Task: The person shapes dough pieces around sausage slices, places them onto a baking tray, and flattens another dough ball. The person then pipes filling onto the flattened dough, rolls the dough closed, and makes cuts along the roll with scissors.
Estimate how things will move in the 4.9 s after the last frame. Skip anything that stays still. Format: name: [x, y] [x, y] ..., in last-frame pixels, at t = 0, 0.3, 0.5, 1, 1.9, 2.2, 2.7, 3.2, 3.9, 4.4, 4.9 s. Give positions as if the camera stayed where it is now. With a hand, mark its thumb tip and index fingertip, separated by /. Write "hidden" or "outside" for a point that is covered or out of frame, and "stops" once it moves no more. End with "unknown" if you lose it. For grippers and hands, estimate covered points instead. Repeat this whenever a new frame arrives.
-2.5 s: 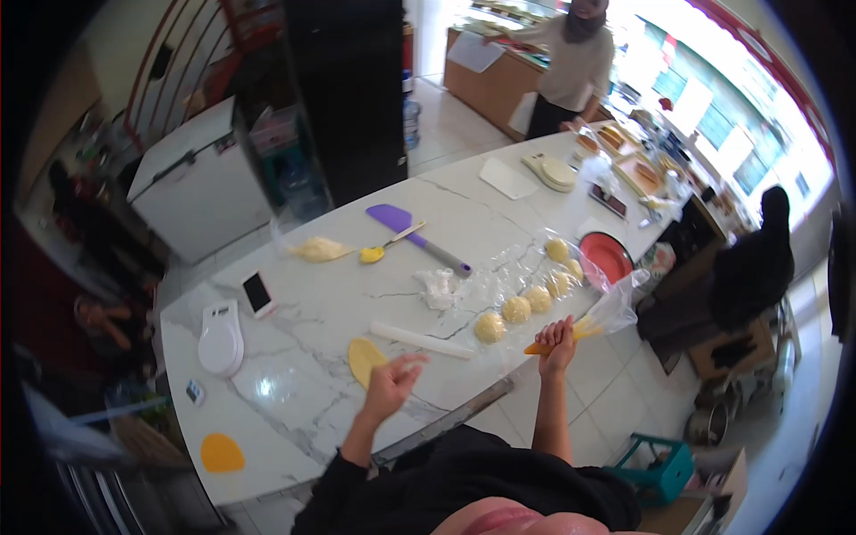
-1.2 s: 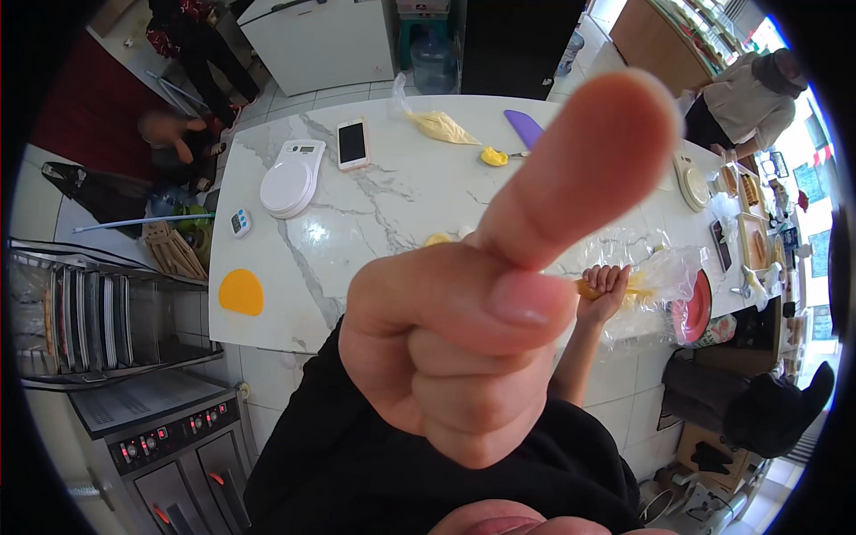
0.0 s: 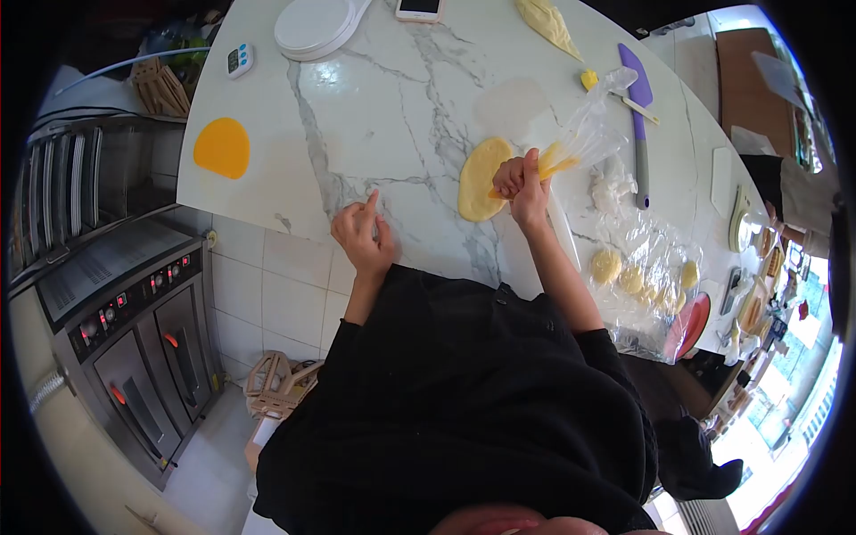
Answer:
piping bag of orange filling: [556, 162] [557, 159] [573, 165] [584, 176] [550, 152] [548, 138] [551, 152] [550, 173] [563, 134] [599, 122] [605, 131]
left hand: [376, 217]/[374, 193] [393, 213]/[397, 195] [452, 199]/[455, 189] [463, 184]/[462, 182] [297, 174]/[306, 175] [297, 170]/[307, 171] [301, 168]/[312, 168] [314, 163]/[325, 162] [314, 161]/[321, 158] [456, 198]/[428, 148] [493, 222]/[496, 171]
right hand: [538, 149]/[523, 184] [541, 146]/[526, 181] [566, 146]/[550, 181] [571, 156]/[555, 191] [532, 135]/[520, 169] [531, 123]/[523, 155] [528, 135]/[518, 163] [525, 159]/[514, 187] [547, 115]/[536, 143] [597, 114]/[589, 112] [520, 181]/[481, 145]

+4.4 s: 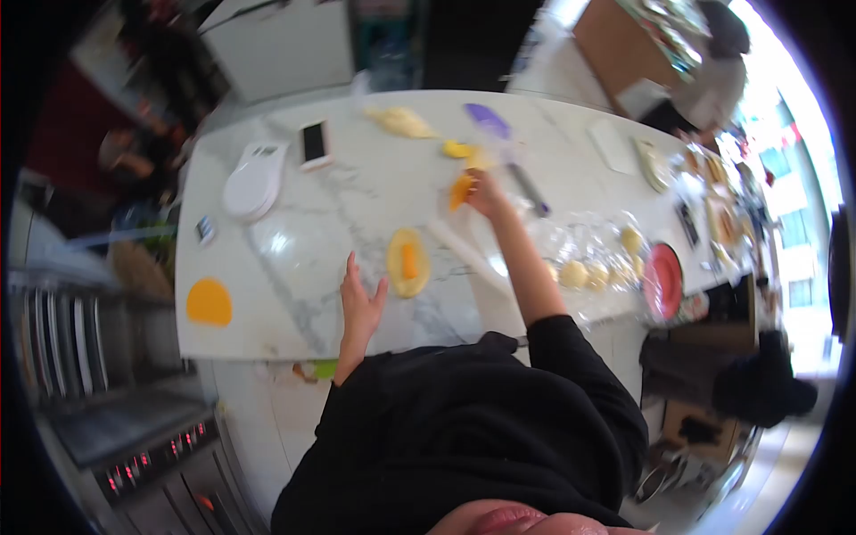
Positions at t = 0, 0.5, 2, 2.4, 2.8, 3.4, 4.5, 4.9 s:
oval piece of yellow dough: [408, 262] [410, 262] [410, 265] [405, 266] [410, 267] [420, 296] stops
left hand: [385, 282]/[351, 254] [426, 291]/[402, 249] [418, 288]/[402, 255] [408, 286]/[392, 250] [409, 289]/[400, 258] [396, 309]/[405, 276] [421, 297]/[413, 274] [419, 298]/[408, 274]
right hand: [464, 169]/[460, 172] [433, 252]/[390, 238] [423, 260]/[405, 256] [421, 261]/[407, 256] [423, 269]/[406, 260] [431, 315]/[429, 279] [432, 295]/[428, 284] [419, 295]/[417, 290]

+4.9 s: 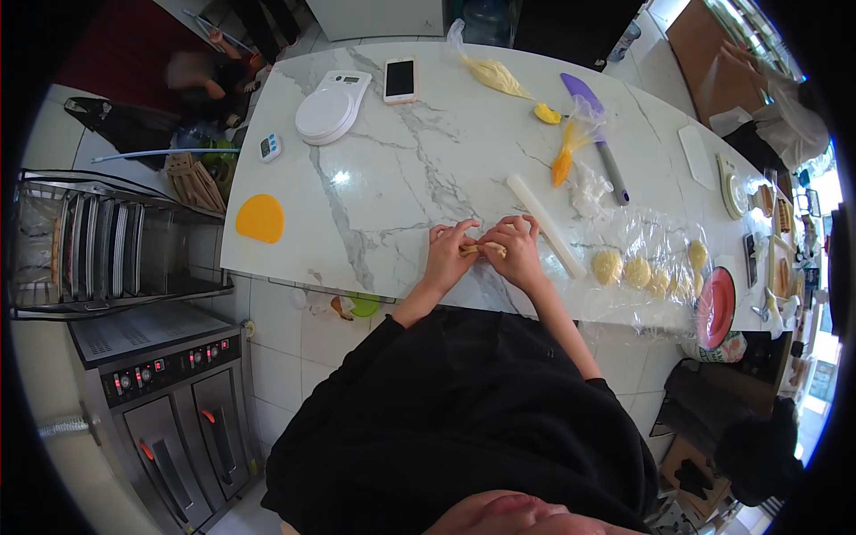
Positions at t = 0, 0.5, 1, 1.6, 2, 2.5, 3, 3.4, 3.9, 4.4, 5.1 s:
oval piece of yellow dough: [483, 249] [488, 249] [487, 247] [492, 250] [498, 254] [499, 258] [492, 256] [488, 255] [492, 255] [481, 256] [469, 256]
left hand: [483, 252]/[478, 226] [486, 254]/[479, 228] [488, 251]/[484, 241] [486, 252]/[483, 241] [495, 254]/[496, 250] [493, 261]/[493, 250] [478, 257]/[482, 242] [464, 256]/[464, 249] [459, 251]/[459, 246] [473, 254]/[473, 247] [462, 255]/[461, 249]
right hand: [485, 250]/[484, 244] [511, 206]/[515, 205] [500, 251]/[500, 243] [501, 258]/[506, 241] [508, 253]/[506, 249] [511, 262]/[515, 255] [514, 263]/[516, 256] [515, 264]/[516, 259] [525, 267]/[521, 261] [489, 260]/[489, 248] [475, 252]/[476, 249]

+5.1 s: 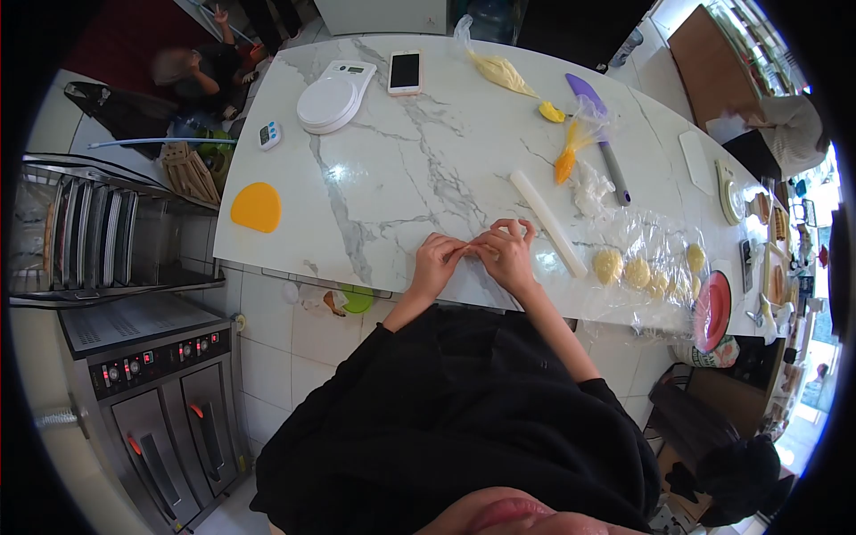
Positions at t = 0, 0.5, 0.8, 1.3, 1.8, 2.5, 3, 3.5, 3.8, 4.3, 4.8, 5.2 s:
oval piece of yellow dough: [471, 250] [471, 246] [467, 247] [477, 248] [495, 245] [503, 245] [509, 244] [500, 244] [506, 244] [495, 246] [496, 247] [487, 245]
left hand: [464, 250]/[464, 243] [458, 247]/[461, 239] [456, 250]/[457, 244] [466, 251]/[468, 239] [483, 247]/[483, 235] [497, 247]/[497, 234] [505, 245]/[503, 236] [498, 248]/[498, 232] [488, 252]/[488, 237] [463, 246]/[465, 240] [478, 245]/[479, 237] [466, 245]/[466, 239]
right hand: [477, 246]/[479, 244] [473, 247]/[475, 239] [468, 249]/[470, 242] [482, 247]/[484, 242] [499, 247]/[499, 239] [512, 246]/[514, 241] [518, 249]/[518, 243] [528, 252]/[528, 243] [526, 252]/[528, 240] [529, 254]/[530, 247] [501, 246]/[502, 239] [492, 243]/[490, 239]

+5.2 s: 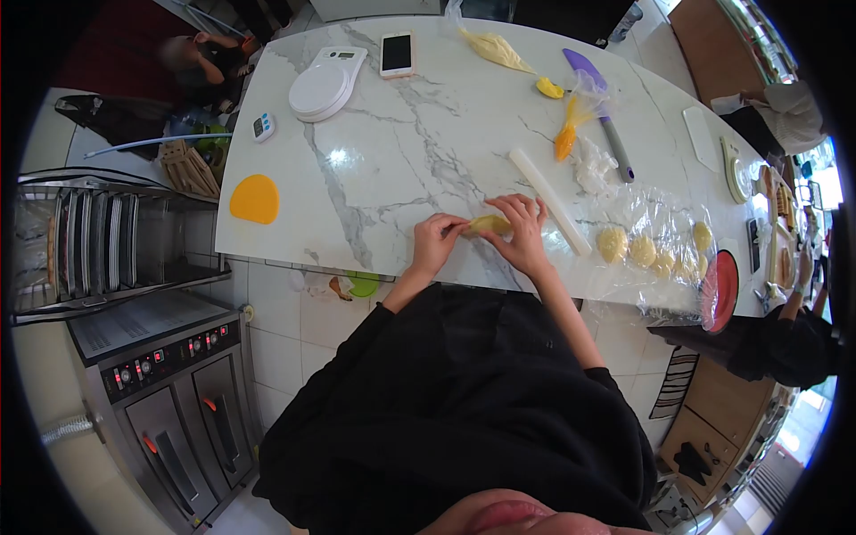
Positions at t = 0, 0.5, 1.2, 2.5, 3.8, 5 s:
oval piece of yellow dough: [487, 226] [474, 226] [479, 224] [504, 226] [503, 226] [513, 229]
left hand: [466, 226]/[466, 220] [465, 226]/[464, 220] [472, 233]/[473, 216] [491, 232]/[492, 219] [498, 234]/[503, 219] [493, 226]/[498, 218]
right hand: [491, 224]/[489, 220] [480, 229]/[480, 219] [488, 231]/[488, 223] [519, 231]/[521, 226] [526, 233]/[525, 221] [508, 230]/[509, 222]

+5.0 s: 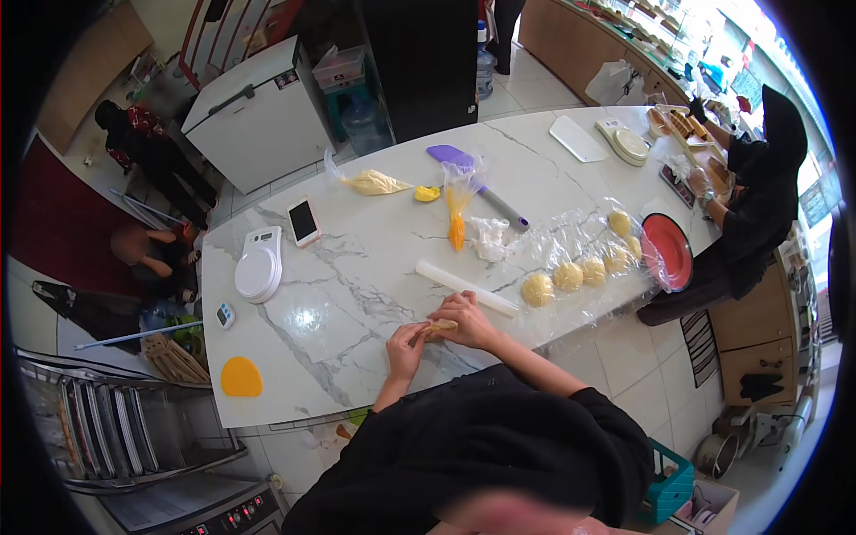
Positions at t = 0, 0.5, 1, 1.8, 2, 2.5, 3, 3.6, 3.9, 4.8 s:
oval piece of yellow dough: [441, 326] [423, 333] [420, 334] [433, 328] stops
left hand: [425, 332]/[426, 324] [411, 334]/[411, 329] [410, 333]/[404, 331] [420, 332]/[416, 326] [416, 333]/[414, 327] [417, 339]/[414, 331] [424, 339]/[420, 327] [413, 340]/[409, 329] [410, 340]/[408, 333] [415, 336]/[402, 319]
right hand: [436, 329]/[435, 323] [431, 331]/[430, 326] [422, 331]/[423, 325] [431, 330]/[428, 320] [434, 328]/[432, 322] [444, 328]/[440, 318] [446, 330]/[444, 324] [455, 320]/[450, 314] [453, 322]/[450, 319] [442, 335]/[440, 320]

